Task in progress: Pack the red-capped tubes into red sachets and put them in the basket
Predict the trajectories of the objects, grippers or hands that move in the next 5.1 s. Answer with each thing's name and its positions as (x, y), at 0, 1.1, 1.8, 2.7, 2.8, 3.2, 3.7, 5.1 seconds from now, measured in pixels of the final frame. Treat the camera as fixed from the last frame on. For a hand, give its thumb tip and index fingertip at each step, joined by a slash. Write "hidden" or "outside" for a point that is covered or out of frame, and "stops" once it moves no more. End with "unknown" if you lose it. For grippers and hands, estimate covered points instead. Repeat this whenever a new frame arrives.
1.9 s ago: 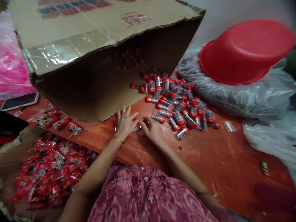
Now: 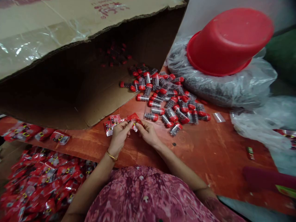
red-capped clear tube: (151, 117) (156, 126) (150, 136) (148, 142) (148, 140) (147, 135) (143, 128) (138, 130)
red printed sachet: (134, 120) (132, 120) (140, 125) (138, 125) (140, 125) (139, 125) (137, 123) (133, 123)
left hand: (135, 121)/(131, 130) (133, 118)/(130, 124) (140, 123)/(138, 130) (137, 122)/(138, 125) (138, 123)/(139, 125) (144, 127)/(140, 123) (141, 125)/(141, 127) (141, 124)/(142, 125)
right hand: (136, 123)/(137, 130) (155, 128)/(158, 122) (151, 136)/(146, 138) (148, 138)/(143, 142) (149, 137)/(144, 140) (149, 134)/(144, 135) (144, 130)/(141, 129) (143, 137)/(147, 144)

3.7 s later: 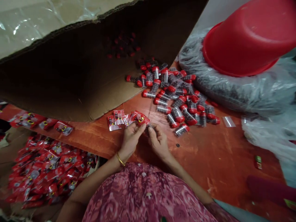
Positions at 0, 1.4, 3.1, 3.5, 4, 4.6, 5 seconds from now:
red-capped clear tube: (148, 126) (142, 128) hidden hidden hidden hidden hidden
red-capped clear tube: (172, 121) (172, 121) (159, 121) (156, 121) (159, 120) (159, 120) (162, 124)
left hand: (147, 123)/(146, 124) (146, 122)/(147, 123) (49, 149)/(48, 145) (136, 121)/(139, 119) (138, 118)/(140, 114) (140, 119)/(139, 122) (141, 117)/(140, 120)
right hand: (149, 128)/(145, 127) (147, 135)/(150, 142) (164, 123)/(156, 119) (161, 126)/(157, 123) (140, 119)/(138, 119) (148, 121)/(147, 120) (156, 130)/(159, 124)

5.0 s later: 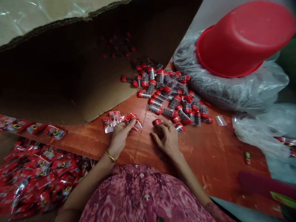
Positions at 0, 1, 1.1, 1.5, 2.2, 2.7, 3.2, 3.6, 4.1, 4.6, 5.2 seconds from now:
red-capped clear tube: (159, 125) (153, 135) (153, 135) (151, 132) (145, 125) (130, 125) hidden hidden hidden hidden hidden
red printed sachet: (134, 122) (138, 121) (139, 121) (139, 123) (139, 120) (125, 124) hidden hidden hidden hidden hidden
red-capped clear tube: (179, 128) (179, 128) (179, 128) (179, 128) (179, 128) (179, 128) (157, 123) (150, 124) (151, 122) (151, 122) (150, 131)
red printed sachet: hidden hidden hidden hidden hidden (131, 119) (131, 119) (132, 120) (135, 117) (128, 126) (131, 122)
left hand: (138, 119)/(136, 122) (142, 118)/(140, 123) (142, 119)/(140, 124) (143, 120)/(141, 124) (145, 122)/(145, 124) (129, 130)/(129, 132) (75, 141)/(74, 139) (132, 122)/(135, 119) (133, 121)/(133, 115) (132, 126)/(131, 129) (133, 120)/(131, 123)
right hand: (153, 131)/(155, 125) (154, 141)/(153, 130) (153, 140)/(152, 130) (151, 137)/(152, 126) (143, 131)/(144, 121) (144, 130)/(144, 126) (157, 125)/(160, 118) (153, 129)/(152, 123) (136, 122)/(134, 124) (142, 130)/(141, 127) (155, 130)/(148, 131)

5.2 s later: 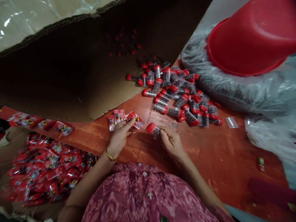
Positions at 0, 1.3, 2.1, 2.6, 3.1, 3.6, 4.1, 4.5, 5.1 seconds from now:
red-capped clear tube: (154, 131) (143, 127) (129, 124) hidden hidden hidden hidden hidden hidden
red printed sachet: (136, 121) (138, 122) (125, 124) hidden hidden hidden hidden hidden hidden
red-capped clear tube: (176, 113) (176, 113) (176, 113) (156, 127) (154, 125) (153, 124) (155, 124) stops
red printed sachet: hidden hidden hidden (130, 121) (130, 121) (130, 121) (135, 120) (141, 120) (137, 124)
left hand: (138, 118)/(136, 122) (147, 123)/(147, 129) (133, 128)/(135, 131) unknown
right hand: (159, 130)/(152, 130) (149, 126)/(147, 129) (143, 126)/(144, 122) (162, 126)/(153, 121) (155, 129)/(151, 125) (146, 130)/(141, 128) (138, 124)/(138, 123) (141, 123)/(142, 123) (142, 124)/(139, 130)

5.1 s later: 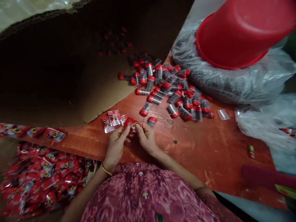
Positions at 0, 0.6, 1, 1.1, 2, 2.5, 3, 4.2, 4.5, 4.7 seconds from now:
red-capped clear tube: (151, 123) (148, 122) (158, 129) (151, 136) (140, 127) (135, 125) (133, 125) (98, 142) hidden hidden
red printed sachet: (131, 124) (133, 124) (130, 124) (132, 125) (132, 120) (128, 118) (126, 119) (96, 140) hidden hidden
left hand: (131, 127)/(133, 129) (132, 120)/(133, 122) (128, 119)/(130, 124) (131, 120)/(132, 125) (139, 124)/(138, 129) (139, 122)/(141, 125) (134, 121)/(140, 126) (104, 144)/(107, 149) unknown
right hand: (136, 124)/(135, 130) (146, 125)/(152, 126) (159, 129)/(156, 129) (156, 135)/(153, 134) (145, 128)/(143, 128) (138, 128)/(137, 129) (137, 129)/(135, 127) (124, 134)/(128, 123) (143, 116)/(142, 111) (138, 122)/(138, 115)

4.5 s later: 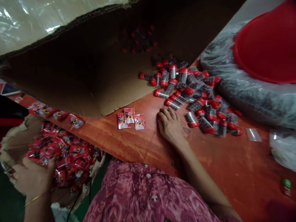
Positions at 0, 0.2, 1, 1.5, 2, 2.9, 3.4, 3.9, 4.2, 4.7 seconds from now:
red-capped clear tube: (162, 113) (161, 116) (173, 117) (173, 117) (173, 117) (172, 120) (176, 119) (168, 137) (165, 133) (155, 126)
red printed sachet: (140, 121) (140, 121) (142, 122) (145, 120) (153, 118) (149, 118) (148, 117) (154, 122) (154, 122) (148, 116)
right hand: (159, 118)/(157, 112) (153, 123)/(153, 115) (148, 124)/(148, 120) (153, 123)/(151, 118) (158, 121)/(156, 128) (179, 126)/(172, 122) (174, 123)/(173, 118) (169, 135)/(165, 140) (167, 133)/(162, 136) (161, 128)/(158, 130)

